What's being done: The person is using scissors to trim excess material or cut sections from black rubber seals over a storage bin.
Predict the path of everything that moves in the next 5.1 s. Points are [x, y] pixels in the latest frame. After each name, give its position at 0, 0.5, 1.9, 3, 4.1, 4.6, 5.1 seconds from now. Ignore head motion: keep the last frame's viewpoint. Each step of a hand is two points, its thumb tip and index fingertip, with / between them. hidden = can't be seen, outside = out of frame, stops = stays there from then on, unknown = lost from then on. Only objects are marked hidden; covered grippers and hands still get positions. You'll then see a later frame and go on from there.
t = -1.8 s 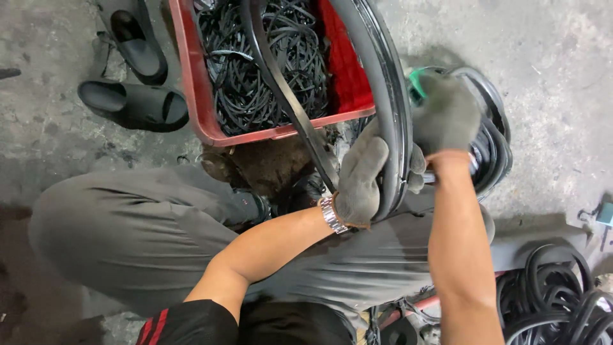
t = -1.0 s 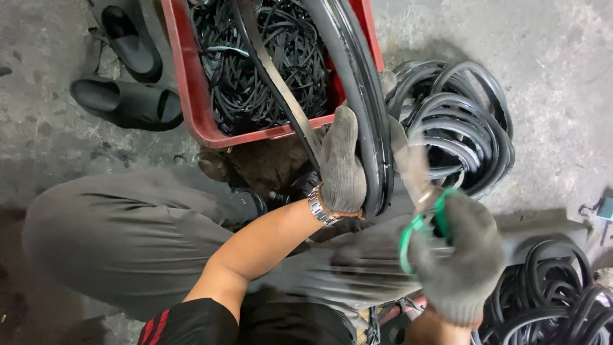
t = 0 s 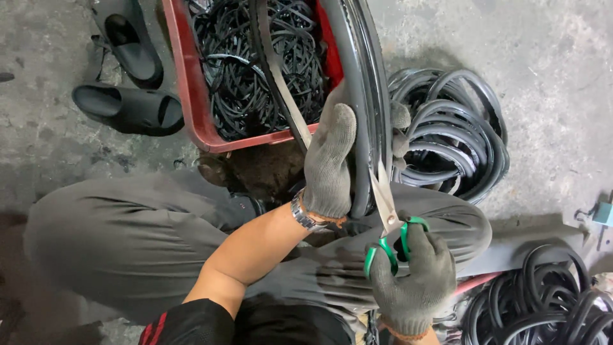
green-handled scissors: [391, 221] [393, 208] [380, 184] [375, 189] [379, 231] [381, 229] [380, 225]
black rubber seal loop: [369, 86] [369, 87] [322, 91] [350, 81] [366, 106] stops
left hand: [342, 112]/[368, 95] [355, 126]/[360, 77] [312, 133]/[356, 95] [307, 41]/[377, 71] [340, 92]/[381, 102] [339, 93]/[378, 97] [341, 94]/[383, 106]
right hand: [374, 247]/[409, 223] [371, 236]/[412, 209] [356, 212]/[378, 196] [349, 212]/[367, 199] [371, 250]/[390, 242] [370, 246]/[392, 236] [368, 244]/[393, 233]

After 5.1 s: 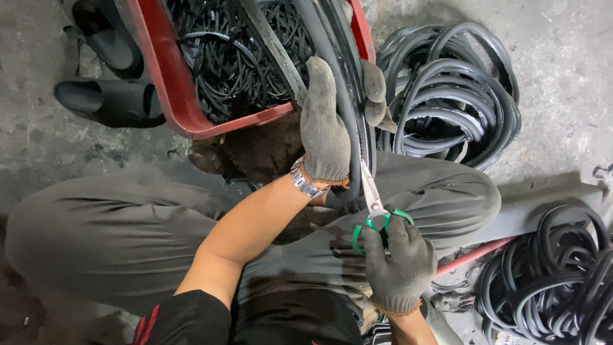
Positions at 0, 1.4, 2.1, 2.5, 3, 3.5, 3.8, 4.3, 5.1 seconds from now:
green-handled scissors: [375, 208] [383, 188] [383, 178] [385, 173] [387, 167] [390, 160] [392, 153] [434, 97] [380, 176]
black rubber seal loop: [347, 81] [360, 73] [362, 73] [365, 71] [365, 71] [367, 70] [369, 69] [385, 71] [377, 65]
left hand: [317, 66]/[368, 77] [341, 83]/[375, 83] [343, 86]/[378, 83] [351, 94]/[380, 84] [354, 102]/[380, 94] [357, 108]/[379, 93] [360, 112]/[381, 94] [373, 142]/[404, 111] [338, 70]/[372, 24]
right hand: [364, 229]/[389, 216] [374, 218]/[397, 205] [372, 206]/[396, 196] [375, 204]/[400, 191] [376, 199]/[402, 186] [379, 193]/[406, 177] [383, 187]/[410, 172] [439, 119]/[431, 112] [354, 203]/[369, 183]

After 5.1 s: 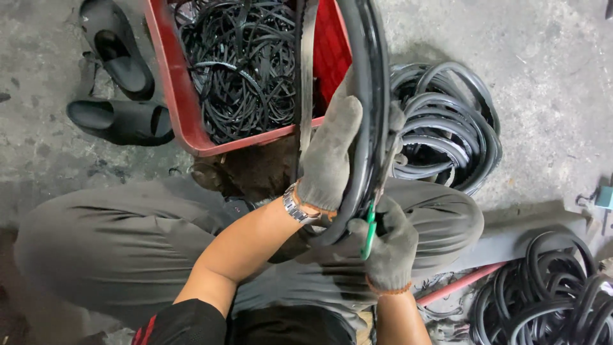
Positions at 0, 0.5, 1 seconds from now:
green-handled scissors: [376, 195] [394, 223] [381, 224]
black rubber seal loop: [374, 96] [353, 100] [340, 108]
left hand: [341, 100]/[369, 62] [334, 115]/[351, 83] [320, 114]/[332, 83]
right hand: [352, 220]/[366, 202] [384, 248]/[409, 227] [376, 252]/[402, 231]

